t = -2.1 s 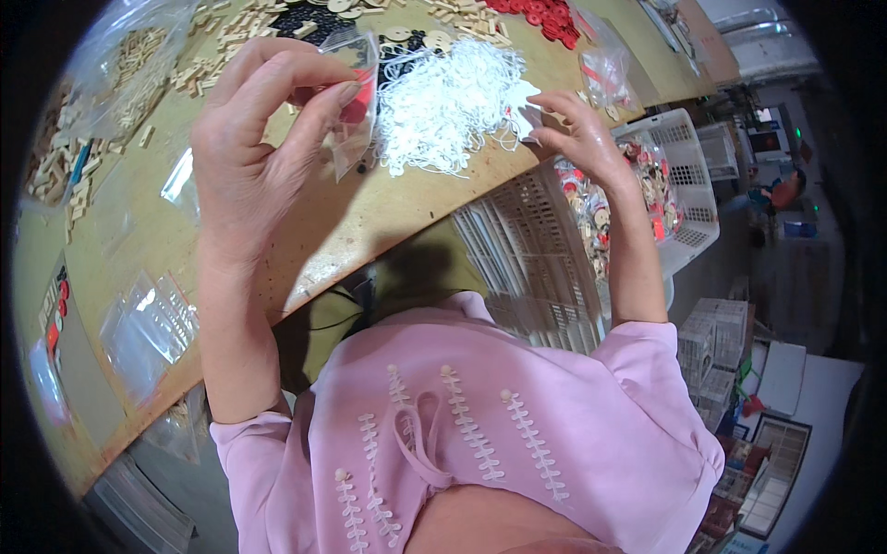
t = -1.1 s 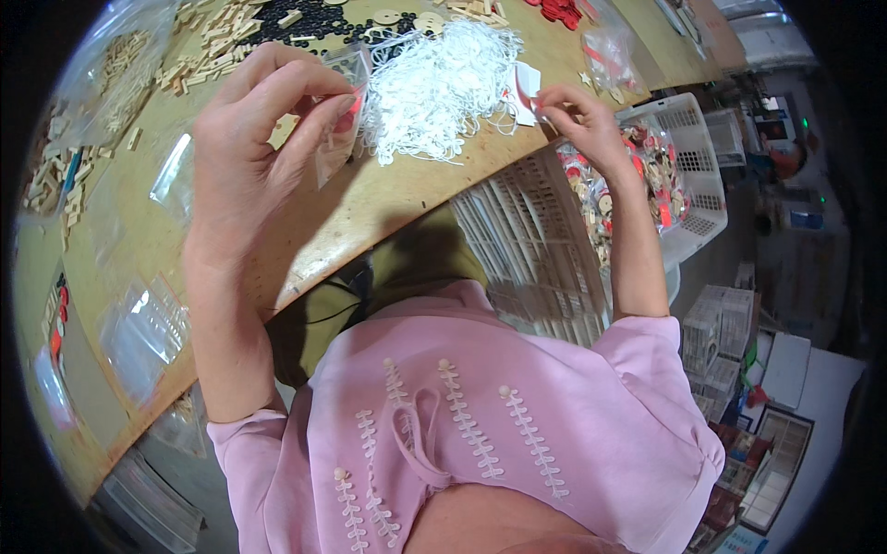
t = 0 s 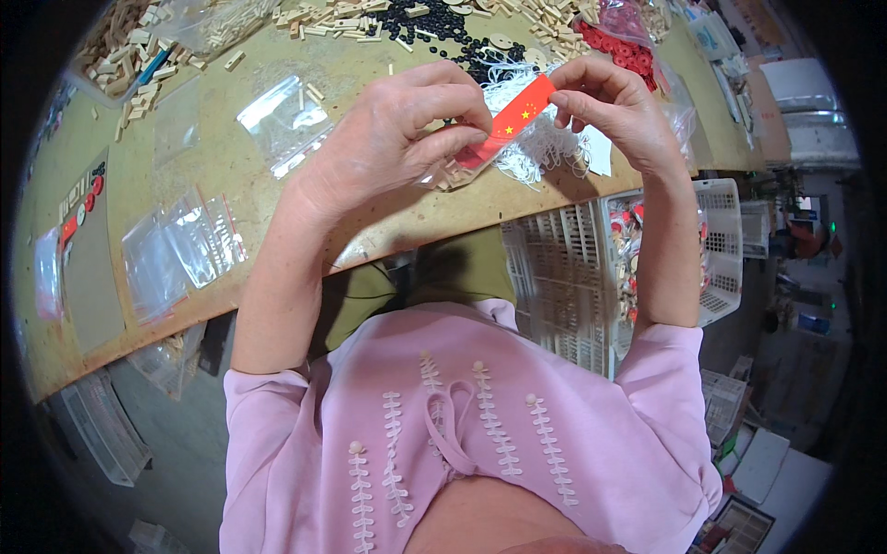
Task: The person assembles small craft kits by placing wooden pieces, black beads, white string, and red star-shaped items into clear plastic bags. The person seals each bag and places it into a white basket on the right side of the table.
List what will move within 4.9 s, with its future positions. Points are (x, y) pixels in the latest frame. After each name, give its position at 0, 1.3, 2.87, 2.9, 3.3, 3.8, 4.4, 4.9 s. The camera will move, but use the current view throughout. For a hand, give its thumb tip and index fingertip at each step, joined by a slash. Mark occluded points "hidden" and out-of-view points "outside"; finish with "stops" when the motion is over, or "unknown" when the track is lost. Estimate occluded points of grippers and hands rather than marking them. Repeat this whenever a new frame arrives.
clear zip bag with red and wooden kit parts: (457, 163) (474, 185) (441, 199) (440, 198) (434, 186) (436, 193) (409, 182) (418, 197)
red flag sticker with yellow stars: (507, 122) (486, 198) (465, 205) (463, 204) (465, 186) (466, 181) (423, 192) (411, 212)
knotted white string: hidden hidden (364, 119) (361, 119) (373, 72) hidden hidden (432, 187)
left hand: (475, 134)/(476, 123) (466, 109)/(472, 106) (352, 99)/(352, 97) (352, 99)/(350, 97) (327, 46)/(347, 36) (421, 202)/(413, 178) (417, 199)/(408, 149) (388, 166)/(398, 165)
right hand: (556, 97)/(546, 88) (525, 194)/(515, 181) (491, 209)/(477, 198) (484, 207)/(471, 197) (480, 201)/(463, 189) (465, 202)/(448, 192) (459, 187)/(440, 177) (463, 160)/(455, 152)

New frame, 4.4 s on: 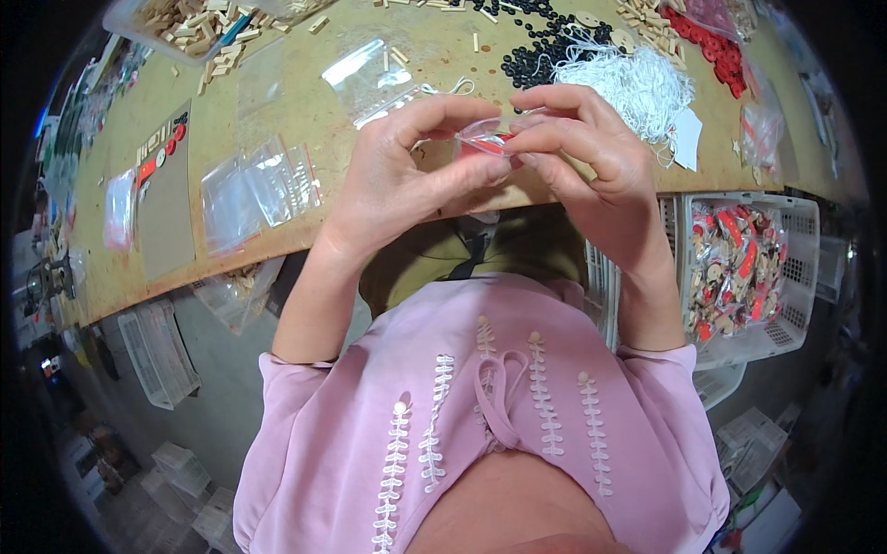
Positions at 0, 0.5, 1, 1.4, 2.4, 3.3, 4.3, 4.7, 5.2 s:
clear zip bag with red and wooden kit parts: (485, 143) (495, 160) (492, 164) (516, 198) hidden hidden hidden hidden hidden
red flag sticker with yellow stars: (488, 144) (480, 166) (478, 177) (502, 205) hidden hidden hidden hidden hidden
knotted white string: hidden (510, 152) (507, 155) (526, 194) hidden hidden hidden hidden hidden
clear zip bag: hidden hidden hidden hidden (275, 180) (418, 149) (373, 175) (362, 165) (364, 123)
left hand: (492, 160)/(487, 112) (466, 127)/(478, 127) (485, 146)/(479, 132) (446, 189)/(443, 186) (291, 186)/(282, 198) (415, 190)/(405, 184) (347, 186)/(353, 169) (212, 86)/(204, 81) (242, 73)/(251, 54)
right hand: (535, 152)/(516, 140) (543, 129)/(536, 121) (535, 132)/(523, 128) (548, 174)/(540, 170) (568, 155)/(554, 145) (413, 168)/(420, 183) (415, 160)/(389, 156) (375, 121)/(360, 117) (379, 102)/(374, 96)

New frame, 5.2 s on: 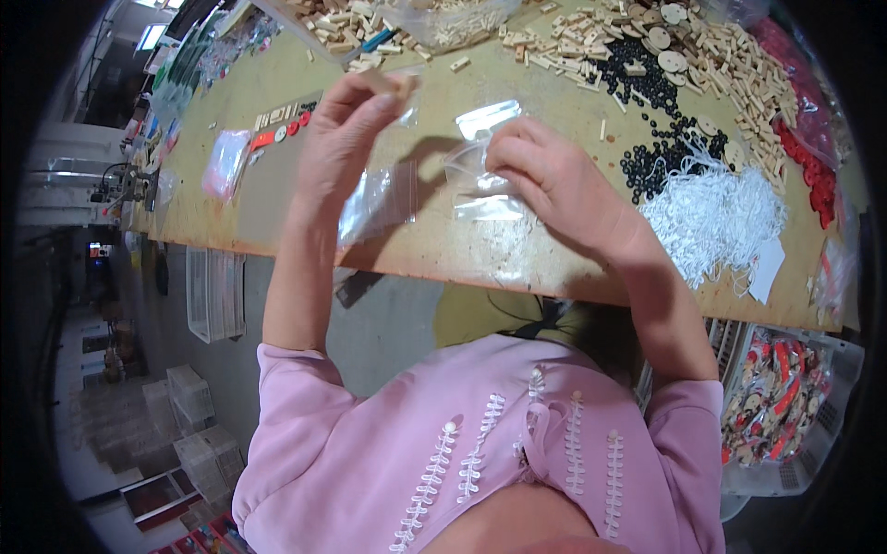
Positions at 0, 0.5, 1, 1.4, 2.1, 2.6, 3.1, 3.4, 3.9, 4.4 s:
clear zip bag: (485, 187) (491, 179) (500, 157) (506, 168) (498, 188) (498, 184) (501, 181) (507, 180) (509, 164) (499, 194)
small wooden block: (405, 86) (455, 118) (506, 157) (500, 181) (496, 209) (493, 205) (504, 206) (510, 207) (512, 189) (508, 223)
small wooden block: (392, 86) (582, 350) hidden hidden hidden hidden hidden hidden hidden hidden
small wooden block: hidden hidden hidden hidden (347, 85) (443, 146) hidden hidden hidden hidden
thin wooden sticks: hidden hidden hidden hidden hidden hidden (474, 46) (503, 39) (490, 98) hidden
left hand: (381, 100)/(391, 81) (472, 130)/(473, 108) (549, 351)/(563, 348) (507, 352)/(514, 351) (352, 88)/(339, 82) (476, 144)/(482, 136) (474, 57)/(471, 42) (512, 46)/(500, 35) (494, 110)/(500, 97) (525, 63)/(529, 54)
right hand: (503, 172)/(500, 164) (508, 166)/(504, 158) (516, 115)/(506, 113) (515, 140)/(506, 132) (521, 151)/(517, 146) (511, 168)/(507, 162) (508, 161)/(506, 152) (513, 151)/(512, 153) (527, 144)/(523, 136) (513, 175)/(507, 171)

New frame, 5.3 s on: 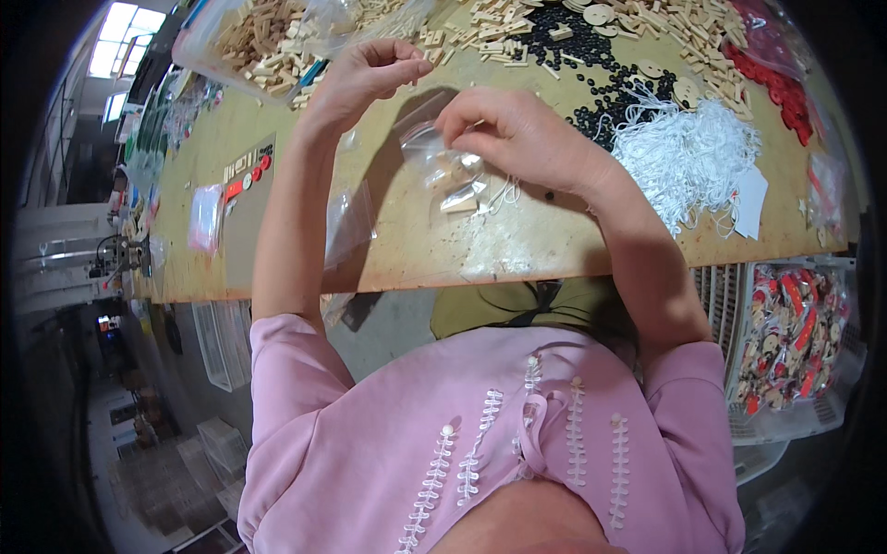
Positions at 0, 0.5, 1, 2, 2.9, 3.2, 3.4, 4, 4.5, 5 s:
clear zip bag: (446, 173) (462, 262) (467, 228) (509, 268) (570, 261) stops
small wooden block: (459, 205) (470, 279) (475, 279) (488, 280) (557, 295) stops
left hand: (431, 71)/(426, 70) (419, 99)/(419, 98) (467, 72)/(459, 77) (444, 117)/(448, 116) (549, 64)/(585, 70) (566, 100)/(562, 84) (561, 79)/(561, 72) (595, 112)/(595, 88) (593, 104)/(594, 90) (556, 70)/(595, 83)
right hand: (460, 143)/(455, 139) (462, 230)/(458, 226) (462, 184)/(453, 180) (549, 274)/(541, 270) (593, 229)/(592, 223) (596, 227)/(594, 223) stops

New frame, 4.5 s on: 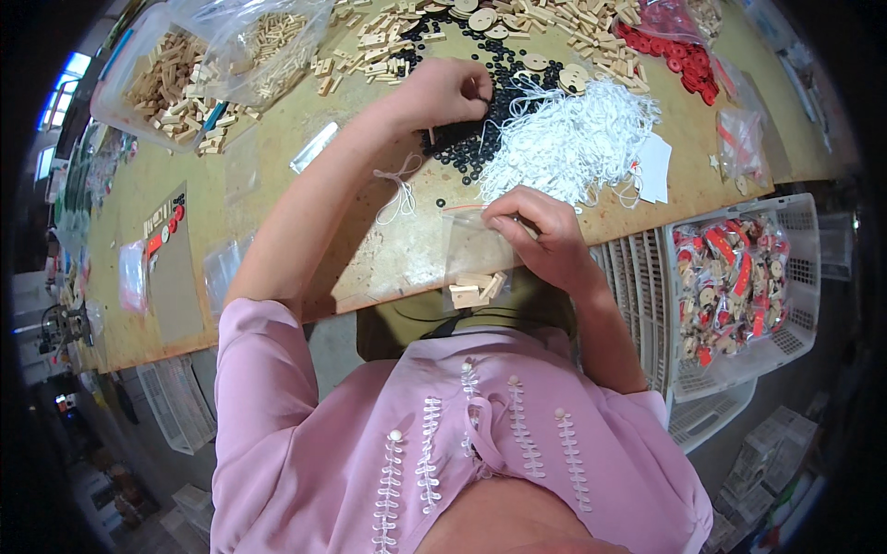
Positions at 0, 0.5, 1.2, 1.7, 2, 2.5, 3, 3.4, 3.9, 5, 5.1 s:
clear zip bag: (475, 259) (478, 259) (473, 246) (469, 235) (469, 202) (470, 201) (499, 235) (502, 251) (487, 221) (554, 178) (554, 178)
small wooden block: (464, 296) (465, 294) (458, 278) (453, 266) (459, 233) (458, 228) hidden hidden hidden hidden hidden
handful of black beads: (473, 91) (460, 106) (464, 106) (461, 102) (463, 108) (470, 182) (498, 248) (501, 267) (494, 227) (554, 197) (554, 198)
single black bead: (441, 202) (441, 202) (441, 202) (441, 202) (441, 202) (441, 202) (441, 202) (462, 195) (504, 182) hidden hidden
left hand: (481, 107)/(481, 94) (440, 81)/(482, 87) (452, 93)/(487, 89) (428, 60)/(490, 80) (429, 53)/(500, 82) (428, 45)/(518, 78) (447, 186)/(448, 177) (471, 185)/(465, 177) (488, 177)/(498, 161) (528, 69)/(520, 54) (531, 70)/(521, 54)

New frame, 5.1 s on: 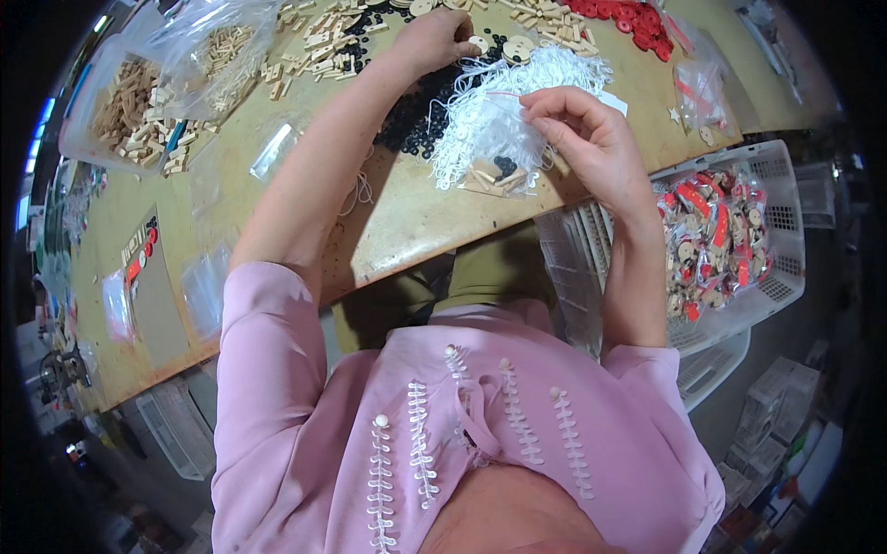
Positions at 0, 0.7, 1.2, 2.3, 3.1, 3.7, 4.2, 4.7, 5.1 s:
clear zip bag: (502, 147) (470, 156) (505, 207) (510, 151) (510, 169) (520, 162) (514, 167) (489, 159) (433, 185)
round wooden disc: (477, 46) (469, 177) (503, 223) (509, 159) hidden hidden hidden (484, 172) hidden
few wooden blocks: hidden hidden outside (545, 98) (511, 169) (523, 167) (519, 171) hidden hidden
bunch of wooden sticks: hidden hidden hidden hidden hidden (502, 8) (505, 15) (486, 104) (431, 197)
left hand: (474, 48)/(462, 34) (429, 54)/(432, 55) (456, 13)/(449, 4) (529, 114)/(547, 86) (451, 18)/(457, 9) (504, 13)/(497, 3) (510, 25)/(492, 16) (482, 117)/(486, 101) (405, 137)/(422, 113)
right hand: (531, 120)/(526, 116) (511, 143)/(507, 138) (541, 198)/(537, 194) (556, 156)/(549, 149) (538, 192)/(539, 183) (549, 188)/(549, 180) (545, 191)/(548, 181) (536, 176)/(528, 170) (481, 186)/(477, 177)

